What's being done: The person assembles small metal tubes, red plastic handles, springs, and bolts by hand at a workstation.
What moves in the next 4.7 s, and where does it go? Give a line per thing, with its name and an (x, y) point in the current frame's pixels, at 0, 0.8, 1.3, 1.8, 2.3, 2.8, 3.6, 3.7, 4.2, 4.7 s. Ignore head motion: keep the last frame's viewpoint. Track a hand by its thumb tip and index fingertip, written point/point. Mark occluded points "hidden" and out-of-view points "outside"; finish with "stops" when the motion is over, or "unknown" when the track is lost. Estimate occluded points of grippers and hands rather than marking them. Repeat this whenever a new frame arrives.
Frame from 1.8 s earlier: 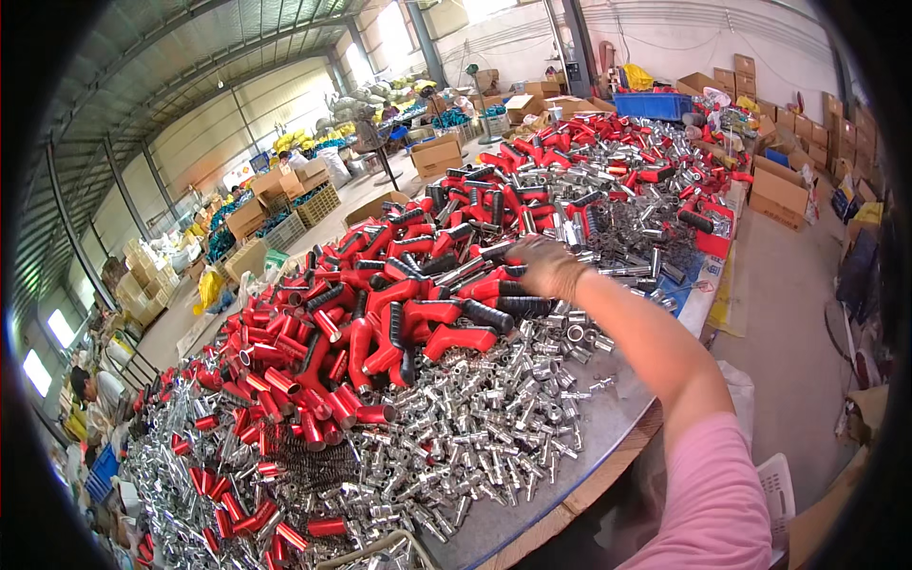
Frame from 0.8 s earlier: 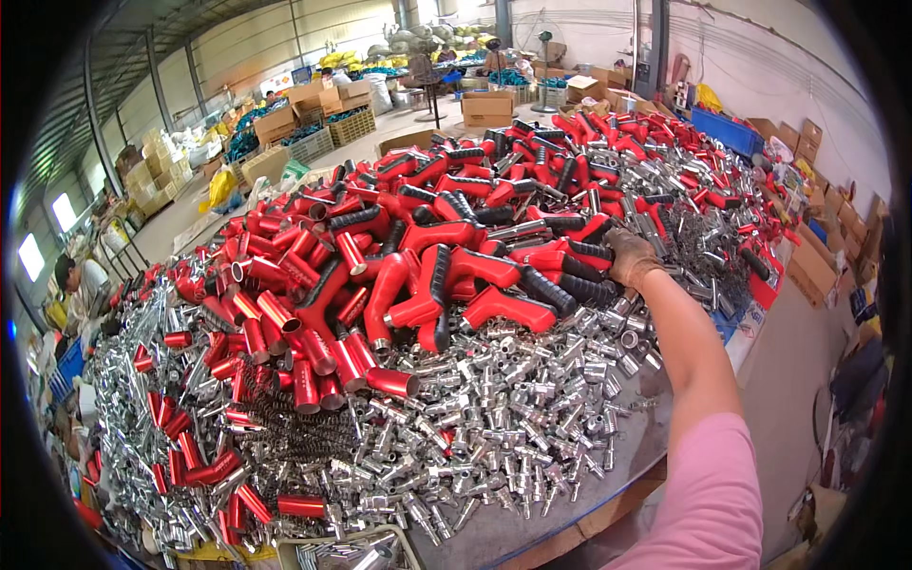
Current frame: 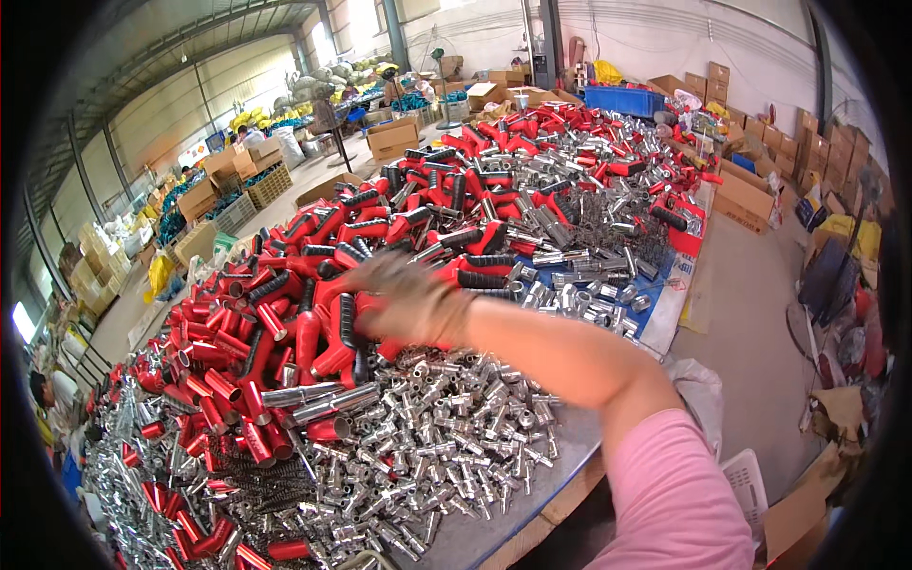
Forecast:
bunch of chrome tubes: hidden (537, 246) (477, 217) (259, 419) (283, 432) stops
bunch of chrome tubes: hidden hidden hidden hidden (533, 234) (481, 188) (239, 391) stops
bunch of chrome tubes: hidden hidden hidden hidden hidden hidden hidden hidden (551, 265) (486, 200)
right hand: (368, 323)/(353, 285) (532, 235)/(541, 230) (468, 240)/(469, 223) (265, 413)/(228, 335) (504, 257)/(539, 213) (483, 218)/(489, 196) (555, 265)/(527, 238) (564, 271)/(539, 246) (588, 280)/(580, 268) (505, 242)/(498, 211)

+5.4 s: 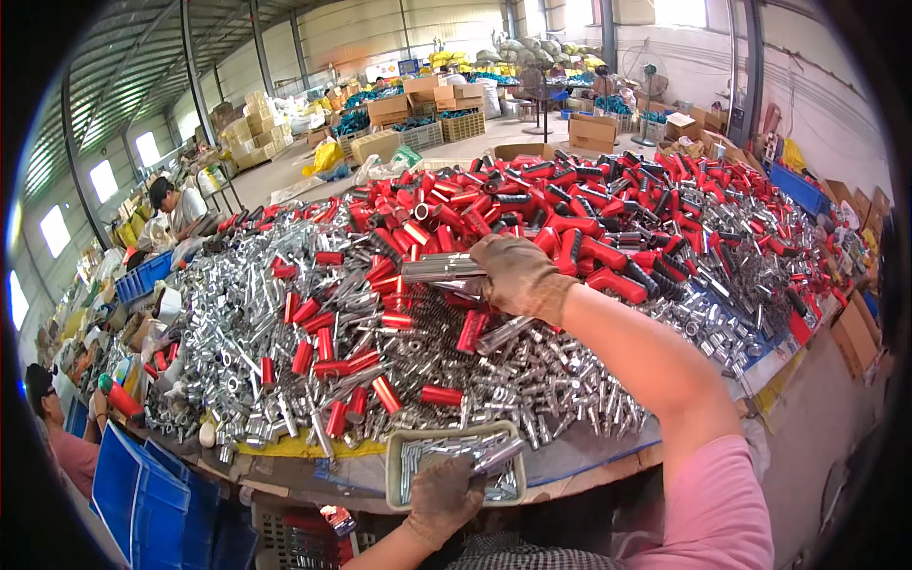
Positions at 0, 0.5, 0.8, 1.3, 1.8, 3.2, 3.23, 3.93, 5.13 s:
chrome outer tube: (496, 456) (465, 462) (468, 469) (392, 492) (383, 501) (509, 526) (510, 525) (496, 535) (465, 567)
slotted metal valve rod: hidden (501, 508) (481, 506) (484, 508) (482, 526) hidden hidden hidden hidden
bunch of chrome tubes: (445, 268) (468, 300) stops
left hand: (480, 479)/(469, 466) (467, 511)/(473, 480) (464, 525)/(471, 492) (400, 489)/(380, 443) (378, 500)/(353, 472) (478, 475)/(477, 454) (475, 474)/(476, 454) (483, 536)/(471, 528) outside/(445, 554)
right hand: (471, 293)/(481, 267) (476, 484)/(482, 474) (480, 526)/(481, 453) (506, 526)/(496, 498) (502, 542)/(500, 513) (518, 550)/(521, 518) (519, 550)/(522, 517) (498, 553)/(502, 517) outside/(466, 538)

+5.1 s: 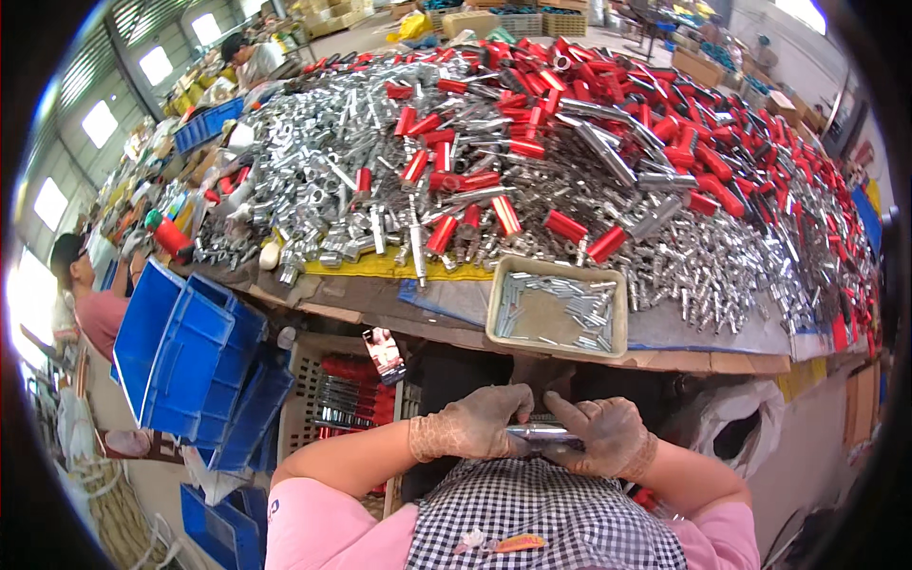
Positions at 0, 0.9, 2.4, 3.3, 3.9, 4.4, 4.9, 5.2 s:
red cylindrical sleeve: (606, 244) (606, 244) (614, 245) (493, 327) (507, 382) (520, 353) (542, 337) (543, 339)
chrome outer tube: (542, 433) (541, 417) (612, 379) (580, 389) (540, 418) (539, 401) (554, 388) (554, 389)
left hand: (531, 451)/(522, 415) (420, 387)/(398, 364) (619, 279)/(602, 232) (498, 337)/(492, 296) (507, 390)/(510, 341) (469, 393)/(460, 368) (411, 378)/(385, 359) (404, 377)/(375, 364)
right hand: (548, 458)/(552, 398) (562, 452)/(555, 419) (620, 423)/(591, 400) (593, 427)/(569, 401) (547, 439)/(532, 426) (536, 421)/(516, 400) (560, 408)/(535, 385) (555, 404)/(535, 386)

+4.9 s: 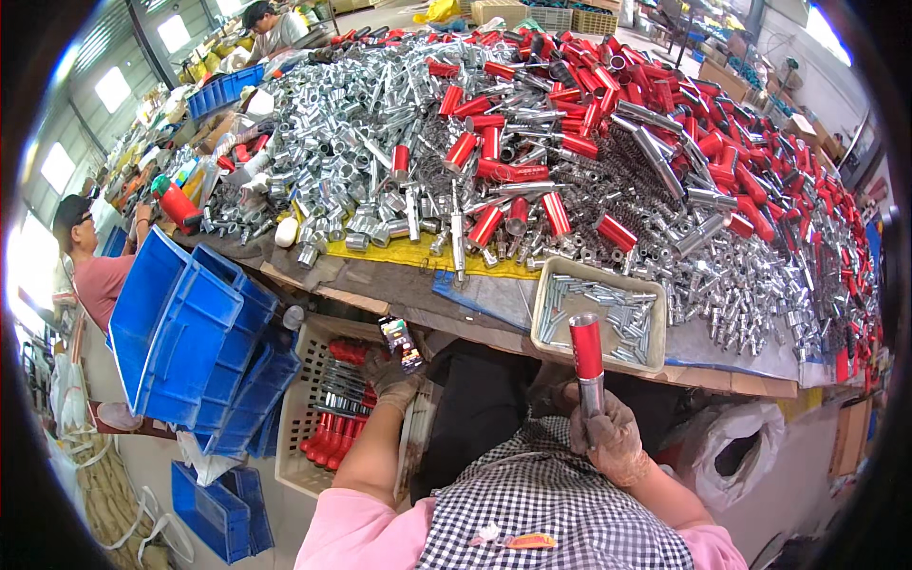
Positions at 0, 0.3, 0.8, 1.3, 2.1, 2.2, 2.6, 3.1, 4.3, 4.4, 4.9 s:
red cylindrical sleeve: (587, 346) (588, 348) (584, 346) (536, 362) (503, 396) (494, 393) (506, 395) (422, 354) (450, 379) (477, 400) (536, 428)
chrome outer tube: (593, 399) (592, 399) (590, 397) (535, 408) hidden hidden hidden hidden hidden hidden hidden
dark coil spring: hidden hidden hidden hidden hidden hidden hidden (609, 160) (519, 366) (520, 393) (559, 379)
left hand: (425, 369)/(398, 347) (417, 368)/(387, 351) (403, 362)/(386, 356) (545, 403)/(547, 372) (525, 429)/(506, 411) (516, 424)/(499, 409) (519, 417)/(507, 405) (416, 371)/(411, 356) (448, 392)/(444, 372) (474, 407)/(473, 389) (551, 463)/(546, 437)
right hand: (602, 421)/(570, 392) (596, 417)/(569, 393) (588, 418)/(569, 391) (525, 437)/(506, 407) (540, 328)/(531, 303) (537, 317)/(530, 291) (585, 195)/(593, 176) (608, 164)/(608, 162) (560, 372)/(546, 357) (538, 396)/(523, 380) (579, 425)/(555, 404)

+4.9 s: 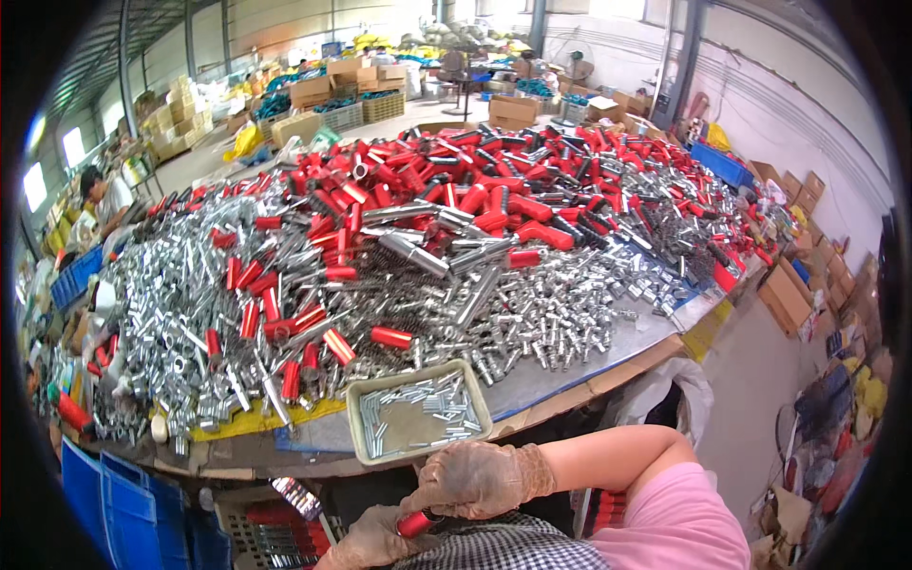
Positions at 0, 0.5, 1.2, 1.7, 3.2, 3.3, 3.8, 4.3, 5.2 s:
red cylindrical sleeve: (415, 523) (408, 473) (422, 470) (447, 514) (447, 516) (445, 516) (446, 519) (428, 522) (417, 506)
red pistol-grip handle: (544, 235) (544, 235) (581, 289) (524, 490) (512, 515) (493, 500) (492, 503) (473, 513) (463, 502)
chrome outer tube: hidden hidden hidden (362, 533) (367, 523) (375, 532) (378, 536) (363, 522) (364, 501)
dark coil spring: (401, 481) (430, 458) (459, 455) hidden hidden hidden hidden hidden hidden
left hand: (443, 544)/(430, 525) (421, 481)/(410, 469) (429, 482)/(416, 467) (436, 525)/(424, 514) (418, 520)/(411, 515) (425, 529)/(418, 527) (426, 532)/(423, 530) (407, 520)/(399, 512) (318, 501)/(301, 500)
right hand: (437, 509)/(406, 502) (517, 273)/(512, 260) (588, 269)/(561, 263) (526, 498)/(485, 483) (491, 521)/(476, 513) (488, 521)/(470, 505) (482, 515)/(472, 504) (463, 538)/(449, 511) (452, 520)/(442, 499)

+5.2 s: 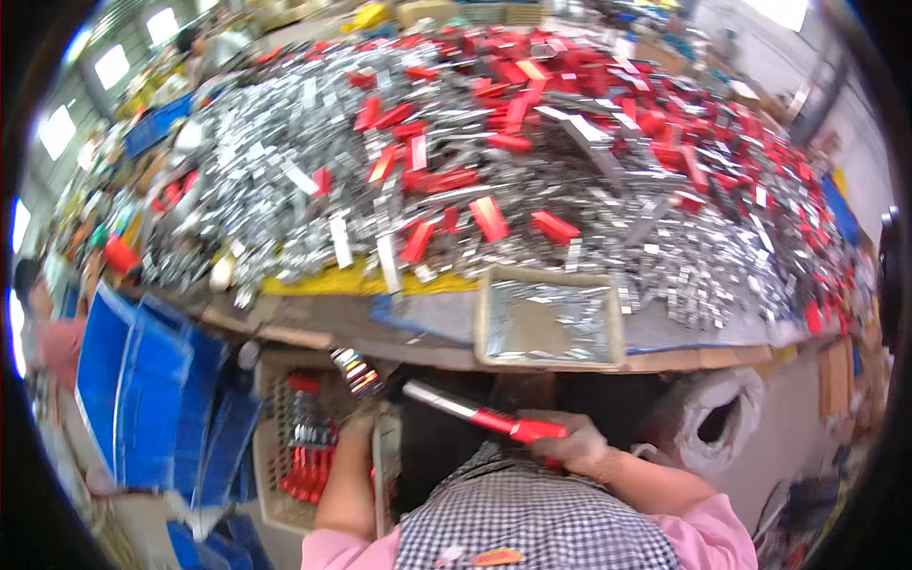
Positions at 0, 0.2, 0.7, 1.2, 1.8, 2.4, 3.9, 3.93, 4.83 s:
red cylindrical sleeve: (494, 420) (468, 432) hidden hidden hidden hidden hidden hidden hidden
red pistol-grip handle: (542, 430) (518, 454) hidden hidden hidden hidden hidden hidden hidden
chrome outer tube: (439, 400) (411, 407) (481, 443) (504, 430) (434, 451) (425, 432) (535, 446) (541, 447) (554, 460)
small metal hose connector: hidden hidden (642, 307) (603, 345) (443, 431) (431, 419) hidden hidden hidden
chrome socket nut: hidden hidden hidden hidden hidden (316, 242) (559, 439) (561, 444) (586, 447)
left hand: (371, 384)/(351, 378) (346, 396)/(365, 390) (480, 476)/(500, 441) (523, 432)/(524, 421) (472, 451)/(468, 402) (451, 443)/(442, 421) (556, 477)/(560, 433) (555, 474)/(558, 432) (565, 484)/(573, 454)
right hand: (528, 448)/(521, 419) (512, 472)/(495, 431) (625, 310)/(637, 293) (625, 331)/(602, 316) (437, 435)/(392, 420) (321, 269)/(324, 261) (571, 466)/(528, 406) (574, 463)/(534, 416) (583, 449)/(568, 392)

